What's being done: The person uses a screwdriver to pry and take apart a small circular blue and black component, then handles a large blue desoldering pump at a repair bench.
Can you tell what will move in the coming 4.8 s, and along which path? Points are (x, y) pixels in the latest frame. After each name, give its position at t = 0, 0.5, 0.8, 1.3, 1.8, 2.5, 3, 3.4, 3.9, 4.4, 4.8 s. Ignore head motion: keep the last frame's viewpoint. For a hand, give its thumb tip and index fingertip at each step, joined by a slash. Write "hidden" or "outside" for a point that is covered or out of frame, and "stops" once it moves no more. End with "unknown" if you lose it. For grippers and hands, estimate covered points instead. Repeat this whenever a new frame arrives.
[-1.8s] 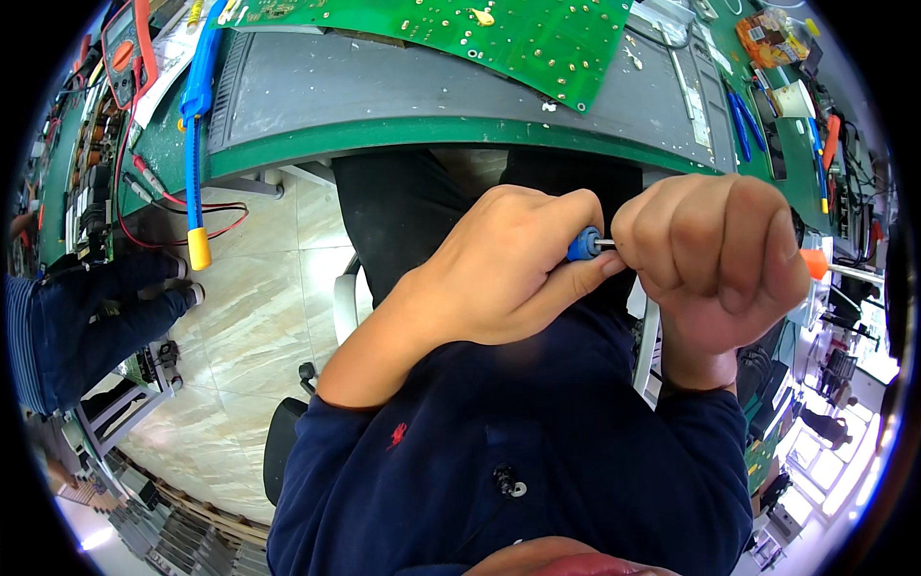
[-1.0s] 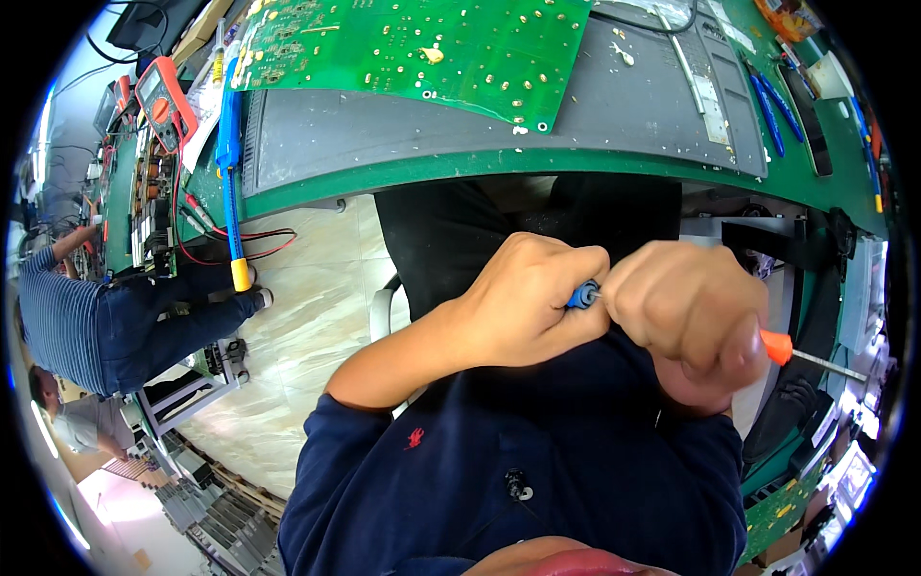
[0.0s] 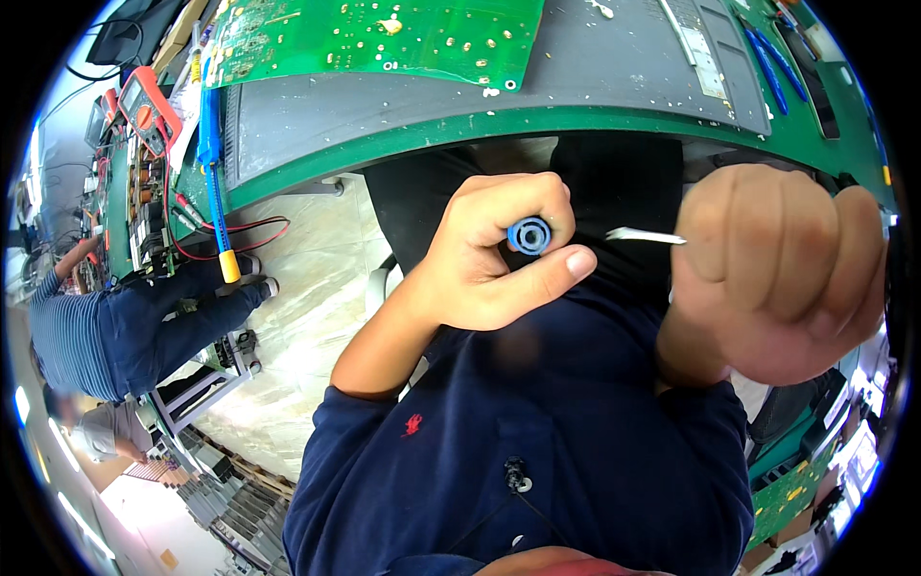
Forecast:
small blue pump nozzle with white tip: (530, 236) (558, 241) (552, 251) (545, 260) (552, 248) (551, 259) (530, 255) (489, 228) (546, 249) (549, 251) (536, 266)
orange-handled screwdriver: (665, 238) (806, 346) (776, 334) (728, 351) (718, 325) (730, 326) (699, 282) (703, 222) (812, 366) (738, 338) (715, 331)
left hand: (587, 257)/(538, 251) (600, 267)/(571, 256) (585, 264)/(563, 258) (584, 273)/(547, 256) (575, 261)/(539, 238) (581, 269)/(542, 252) (563, 259)/(528, 246) (541, 211)/(489, 237) (597, 235)/(554, 247) (567, 249)/(543, 244) (550, 262)/(526, 255)
right hand: (877, 259)/(822, 321) (808, 358)/(705, 350) (771, 321)/(688, 339) (690, 310)/(647, 332) (672, 277)/(650, 306) (672, 282)/(655, 310) (616, 254)/(618, 293) (883, 274)/(826, 307) (821, 375)/(719, 360) (690, 299)/(655, 316) (626, 302)/(626, 318)

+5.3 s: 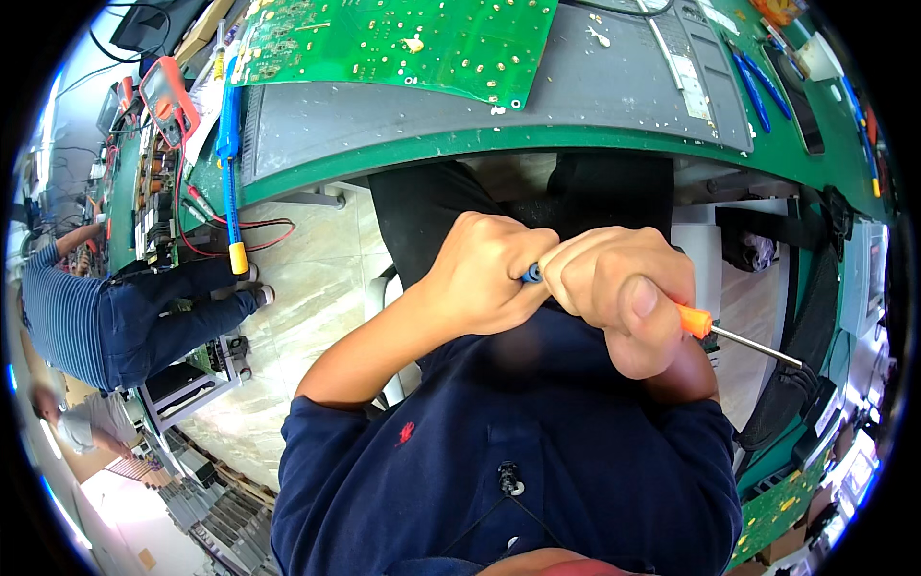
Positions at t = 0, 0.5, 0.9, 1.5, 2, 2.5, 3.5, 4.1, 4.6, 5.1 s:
small blue pump nozzle with white tip: (532, 274) (545, 288) (519, 257) (538, 224) (550, 226) (541, 214) (536, 257) (495, 226) (488, 181) (485, 181)
orange-handled screwdriver: (692, 320) (699, 329) (721, 223) (732, 172) (597, 234) (661, 275) (684, 299) (737, 258) (751, 248) (755, 251)
left hand: (548, 281)/(534, 270) (555, 279)/(533, 281) (567, 243)/(516, 259) (569, 255)/(558, 220) (585, 246)/(568, 223) (574, 231)/(560, 219) (542, 251)/(530, 240) (515, 251)/(513, 220) (509, 187)/(486, 165) (501, 186)/(487, 162)
right hand: (612, 297)/(613, 318) (699, 337)/(687, 350) (862, 269)/(828, 296) (857, 257)/(821, 268) (812, 305)/(697, 282) (720, 334)/(625, 255) (651, 259)/(612, 273) (813, 265)/(693, 236) (815, 252)/(714, 229) (815, 244)/(720, 233)

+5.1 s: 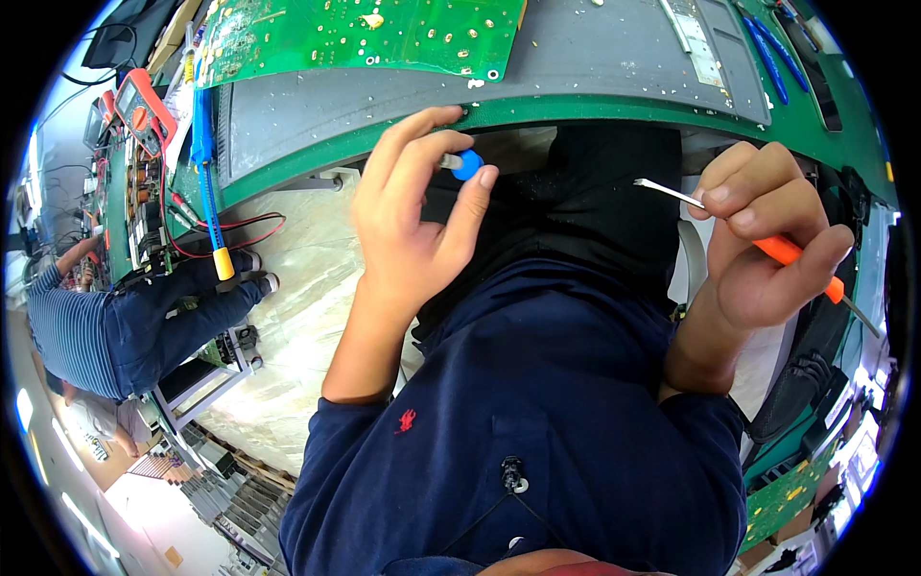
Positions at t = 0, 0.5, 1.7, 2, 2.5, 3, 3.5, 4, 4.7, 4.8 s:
small blue pump nozzle with white tip: (465, 164) (504, 185) (538, 201) (553, 205) (583, 222) (565, 212) (556, 211) (547, 203) (580, 191) (584, 209)
orange-handled screwdriver: (780, 251) (781, 253) (782, 216) (780, 175) (780, 138) (776, 138) (782, 145) (728, 144) (609, 198) (549, 215)
left hand: (485, 169)/(465, 143) (520, 193)/(508, 166) (541, 206)/(556, 168) (554, 216)/(576, 174) (584, 239)/(612, 197) (576, 222)/(599, 188) (565, 217)/(591, 188) (569, 209)/(591, 179) (585, 207)/(592, 193) (589, 219)/(588, 206)
right hand: (847, 248)/(740, 227) (846, 254)/(741, 231) (751, 144)/(753, 126) (736, 114)/(772, 69) unknown

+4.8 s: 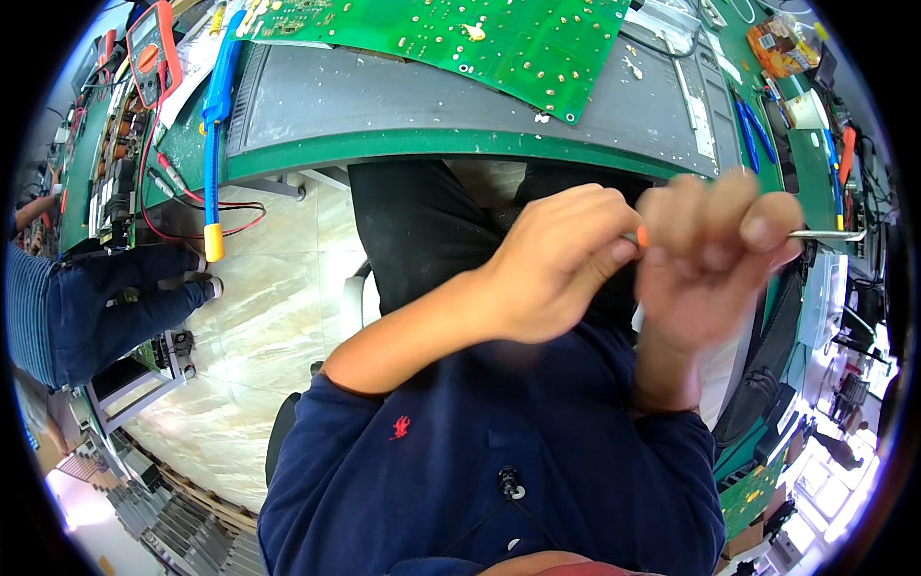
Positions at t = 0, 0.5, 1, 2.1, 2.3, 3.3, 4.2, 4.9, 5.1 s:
small blue pump nozzle with white tip: (627, 239) (555, 172) (559, 184) (545, 170) (536, 161) (541, 198) (458, 142) (447, 146) (444, 148)
orange-handled screwdriver: (645, 236) (786, 211) (757, 226) (701, 224) (703, 227) (529, 101) hidden hidden hidden
left hand: (630, 248)/(630, 238) (572, 185)/(586, 169) (544, 208)/(561, 146) (483, 135)/(554, 150) (482, 136)/(550, 146) (512, 220)/(519, 186) (423, 198)/(442, 173) (363, 114)/(405, 102) (348, 105)/(392, 93)
right hand: (815, 269)/(777, 245) (872, 266)/(876, 280) (827, 256)/(812, 216) (783, 228)/(759, 196) (788, 230)/(761, 197) (540, 216)/(537, 215) (527, 148)/(529, 140) (523, 191)/(528, 188) (521, 243)/(528, 245)

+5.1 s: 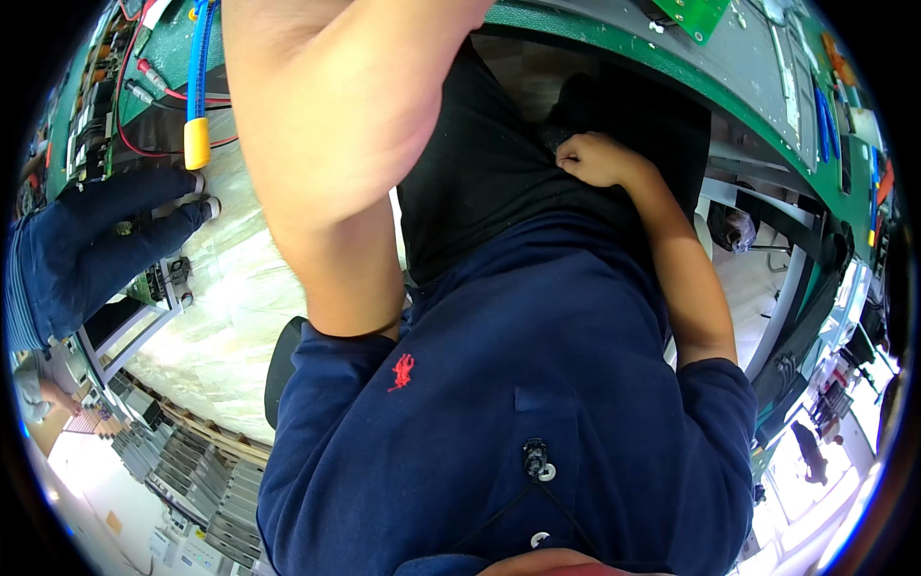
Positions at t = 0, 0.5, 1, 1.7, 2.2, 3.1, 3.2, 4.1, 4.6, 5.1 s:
small blue pump nozzle with white tip: outside outside outside (637, 9) (622, 9) (680, 89) (704, 85) hidden hidden hidden
orange-handled screwdriver: hidden hidden hidden outside outside (695, 26) (676, 1) (856, 138) (795, 51) (795, 51)
right hand: (563, 164)/(569, 168) (549, 113)/(548, 109) (551, 107)/(557, 92) (864, 179)/(822, 213) unknown

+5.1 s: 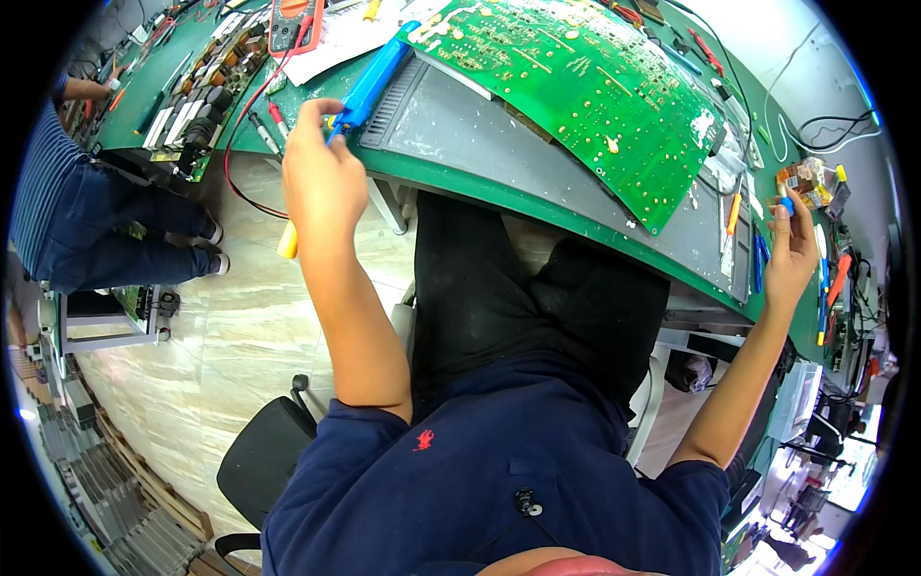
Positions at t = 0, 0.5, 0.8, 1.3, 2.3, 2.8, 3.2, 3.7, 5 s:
small blue pump nozzle with white tip: (786, 203) (805, 213) (813, 214) (789, 229) (849, 270) (878, 324) (874, 311) (854, 253) (765, 224)
large blue desoldering pump body: (360, 101) (325, 72) (490, 140) (537, 182) (660, 243) (304, 127) (223, 247) (518, 109) (595, 223)
left hand: (338, 138)/(335, 109) (335, 111)/(307, 89) (446, 194)/(433, 124) (478, 226)/(475, 148) (626, 286)/(622, 241) (282, 156)/(355, 71) (156, 183)/(166, 145) (515, 162)/(489, 149) (592, 275)/(548, 231)
right hand: (783, 208)/(784, 189) (806, 218)/(806, 195) (821, 230)/(812, 189) (801, 250)/(786, 192) (866, 297)/(845, 218) unknown

